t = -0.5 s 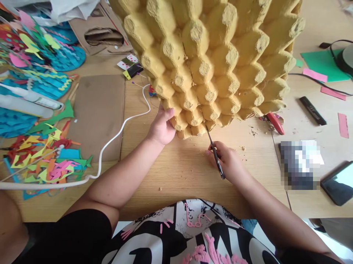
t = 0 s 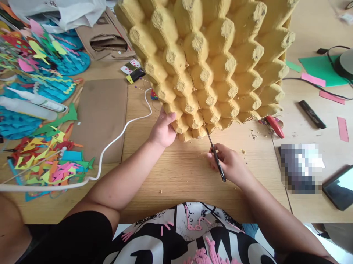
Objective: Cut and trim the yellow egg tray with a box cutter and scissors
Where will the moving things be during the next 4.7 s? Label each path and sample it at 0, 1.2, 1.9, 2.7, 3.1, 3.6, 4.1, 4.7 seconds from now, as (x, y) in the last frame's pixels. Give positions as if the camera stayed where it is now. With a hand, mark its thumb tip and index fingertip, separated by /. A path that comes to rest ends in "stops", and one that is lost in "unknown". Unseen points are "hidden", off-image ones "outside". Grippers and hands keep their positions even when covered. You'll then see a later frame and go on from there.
yellow egg tray: (207, 65) (217, 69) (216, 68) (215, 69) (216, 70) (214, 71) (214, 70) (222, 67)
left hand: (176, 112)/(177, 94) (183, 116)/(180, 94) (181, 113)/(181, 98) (179, 113)/(184, 99) (177, 112)/(181, 96) (177, 110)/(182, 99) (175, 111)/(182, 95) (174, 107)/(186, 99)

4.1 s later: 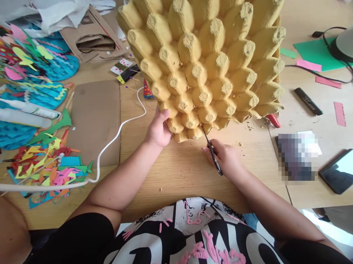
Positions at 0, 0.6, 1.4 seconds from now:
yellow egg tray: (203, 63) (210, 59) (221, 56)
black-handled scissors: (212, 151) (215, 153) (225, 158)
right hand: (203, 146)/(211, 153) (205, 149)/(211, 148) (211, 157)/(217, 157)

